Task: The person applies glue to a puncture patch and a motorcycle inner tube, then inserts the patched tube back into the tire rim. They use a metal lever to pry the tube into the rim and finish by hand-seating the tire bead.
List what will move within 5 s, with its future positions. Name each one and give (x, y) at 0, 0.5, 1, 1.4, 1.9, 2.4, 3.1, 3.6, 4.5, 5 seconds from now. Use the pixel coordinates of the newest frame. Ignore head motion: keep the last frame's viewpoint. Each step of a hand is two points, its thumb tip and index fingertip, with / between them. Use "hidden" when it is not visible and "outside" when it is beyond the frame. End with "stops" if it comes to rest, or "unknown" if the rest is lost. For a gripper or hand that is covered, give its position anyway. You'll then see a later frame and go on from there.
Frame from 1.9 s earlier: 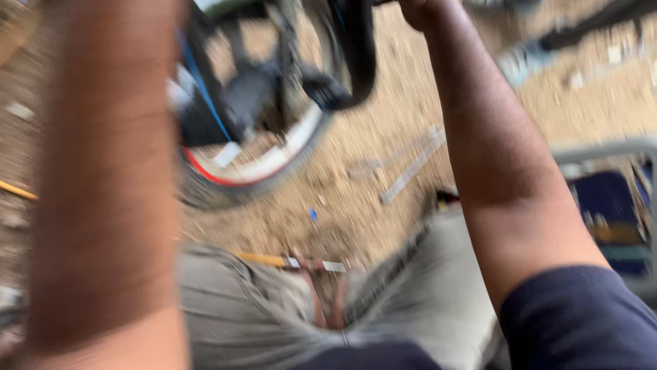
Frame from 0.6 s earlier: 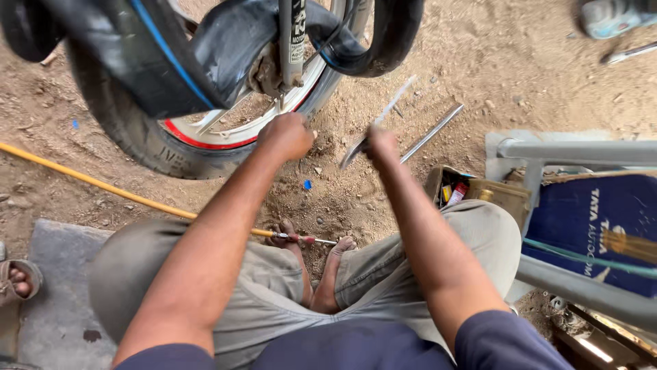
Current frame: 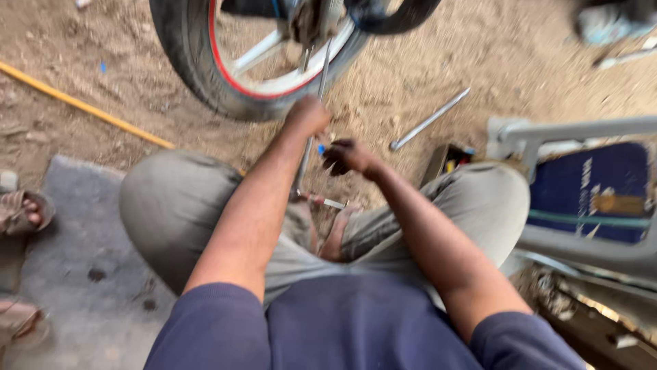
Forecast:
thin metal prop rod: (317, 115) (325, 95) (302, 100) (304, 88) (316, 94) (320, 80) (322, 58) (320, 64) (331, 76) (331, 76)
yellow air hose with nozzle: (97, 114) (96, 120) (55, 155) (36, 78) stops
motorcycle wheel with black tire: (277, 31) (277, 31) (277, 31) (277, 31) (282, 25) (256, 33) hidden hidden (289, 20) (296, 11)
left hand: (329, 122)/(321, 123) (332, 116)/(328, 112) (329, 108)/(322, 107) (310, 104)/(307, 108) (317, 110)/(313, 108) (325, 94)/(326, 100) (329, 75)/(330, 76) (321, 83)/(320, 78) (231, 7)/outside (227, 16)/outside
right hand: (328, 152)/(323, 157) (309, 192)/(309, 187) (268, 203)/(267, 204) (351, 51)/(349, 57) outside outside unknown

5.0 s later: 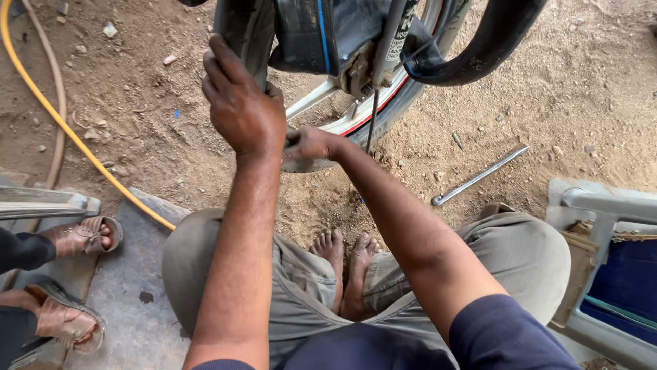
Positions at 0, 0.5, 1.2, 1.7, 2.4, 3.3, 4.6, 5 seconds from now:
motorcycle wheel with black tire: (334, 67) (334, 70) (333, 66) (332, 72) (316, 65) (318, 63) (315, 67) (324, 63)
plain black inner tube: hidden hidden hidden hidden (309, 147) (300, 136) (321, 141) (325, 124)
left hand: (264, 79)/(207, 37) (263, 79)/(210, 38) (266, 76)/(209, 36) (265, 77)/(202, 58) (293, 142)/(275, 160) (299, 152)/(275, 160) (237, 145)/(236, 135) (252, 150)/(247, 137)
right hand: (280, 158)/(278, 147) (307, 170)/(307, 162) (322, 171)/(320, 153) (299, 178)/(316, 167) (302, 165)/(308, 149) (318, 127)/(316, 125) (334, 168)/(350, 132) (326, 158)/(338, 115)

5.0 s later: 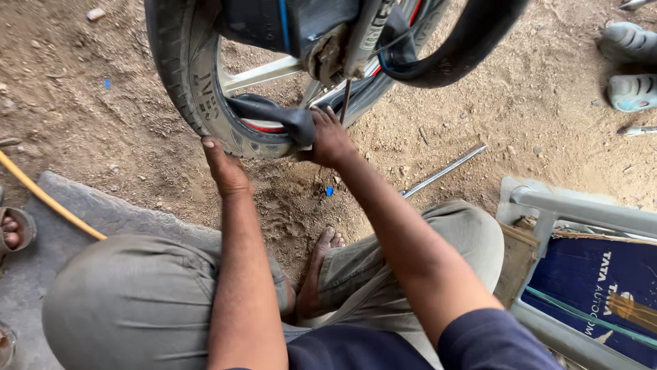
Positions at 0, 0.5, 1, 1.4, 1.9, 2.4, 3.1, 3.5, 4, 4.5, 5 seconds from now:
motorcycle wheel with black tire: (293, 51) (282, 60) (292, 45) (306, 63) (292, 55) (293, 51) (315, 47) (312, 43) (296, 67) (292, 63) (267, 66)
plain black inner tube: (293, 119) (261, 119) (281, 101) (246, 115) (261, 123) (244, 120) (260, 127) (236, 176) (261, 155) stops
left hand: (208, 147)/(203, 130) (172, 61)/(155, 74) (228, 100)/(173, 94) (222, 127)/(203, 111) (209, 116)/(196, 109) (211, 44)/(181, 59) (225, 100)/(189, 79) (221, 107)/(180, 91) (204, 110)/(186, 97) (207, 117)/(184, 109) (195, 113)/(173, 114)
right hand: (293, 156)/(307, 110) (243, 162)/(252, 146) (290, 139)/(281, 142) (237, 166)/(243, 168) (275, 196)/(281, 163) (310, 157)/(294, 126) (274, 146)/(277, 151) (243, 228)/(239, 217) (295, 211)/(278, 180) (354, 167)/(345, 141) (385, 109)/(382, 100)

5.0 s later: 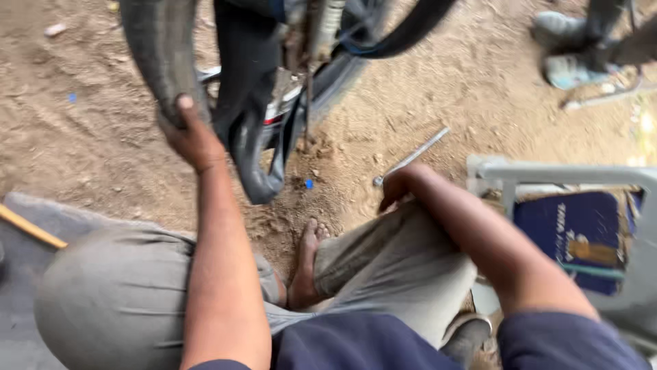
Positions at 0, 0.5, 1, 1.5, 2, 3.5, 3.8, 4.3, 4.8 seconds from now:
motorcycle wheel with black tire: (262, 46) (281, 53) (277, 25) (265, 49) (291, 31) (296, 21) (296, 27) (285, 25) (294, 30)
plain black inner tube: (248, 139) (248, 139) (248, 139) (248, 139) (251, 121) (295, 138) (302, 151) (305, 131) (324, 111)
left hand: (189, 94)/(161, 95) (196, 99)/(174, 90) (210, 130)/(200, 116) (185, 148)/(176, 130) (244, 36)/outside (202, 32)/(154, 13) (200, 111)/(181, 93) (209, 124)/(187, 109) (210, 2)/(151, 22)
right hand: (381, 93)/(377, 84) (373, 155)/(376, 142) (391, 59)/(393, 61) (395, 30)/(384, 36) (336, 110)/(335, 128) (303, 125)/(311, 108) (286, 137)/(298, 106) (296, 130)/(291, 130) (242, 129)/(251, 115)

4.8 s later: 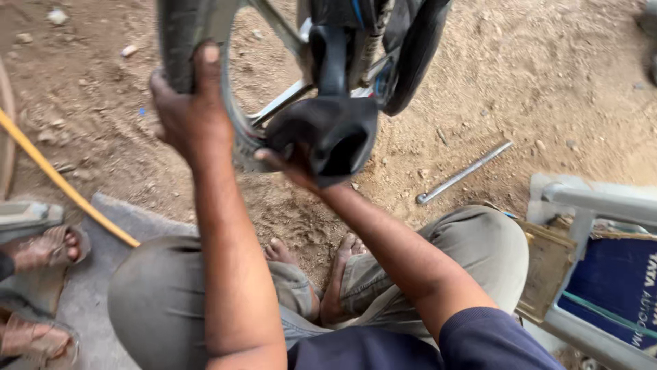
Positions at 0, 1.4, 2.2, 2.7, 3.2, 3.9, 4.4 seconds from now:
motorcycle wheel with black tire: (298, 62) (291, 58) (301, 58) (325, 56) (308, 43) (292, 54) (304, 42)
plain black inner tube: (331, 134) (320, 203) (326, 151) (313, 151) (324, 166) (366, 198) (341, 180)
left hand: (210, 53)/(172, 70) (224, 37)/(161, 49) (231, 149)/(213, 126) (255, 16)/(201, 19) (237, 60)/(152, 48) (224, 79)/(155, 68) (199, 71)/(184, 71)
right hand: (257, 154)/(267, 140) (319, 213)/(325, 197) (292, 171)/(293, 146) (231, 150)/(245, 122) (302, 173)/(300, 180) (369, 207)/(363, 200) (327, 214)/(344, 218)

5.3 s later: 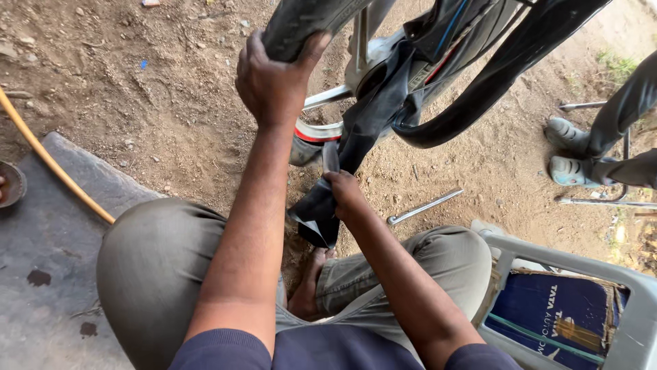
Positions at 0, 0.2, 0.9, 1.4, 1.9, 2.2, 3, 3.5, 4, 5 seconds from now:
motorcycle wheel with black tire: (364, 62) (364, 62) (364, 65) (372, 86) (369, 63) (369, 68) (371, 66) (385, 62) (385, 53) (366, 45)
plain black inner tube: (337, 175) (332, 170) (338, 165) (360, 195) (379, 158) stops
left hand: (326, 43)/(262, 31) (359, 27)/(282, 8) (340, 6)/(286, 3) (318, 45)/(264, 11) (309, 68)/(270, 5) (306, 75)/(276, 14) (320, 99)/(285, 31) (324, 96)/(283, 33) (325, 95)/(283, 30) (301, 121)/(244, 109)
right hand: (323, 170)/(320, 172) (315, 175)/(310, 177) (322, 195)/(325, 189) (374, 222)/(385, 216) (298, 151)/(300, 131) (283, 122)/(284, 100) (281, 140)/(274, 116) (281, 153)/(272, 140) (292, 163)/(284, 137) (288, 144)/(288, 140)

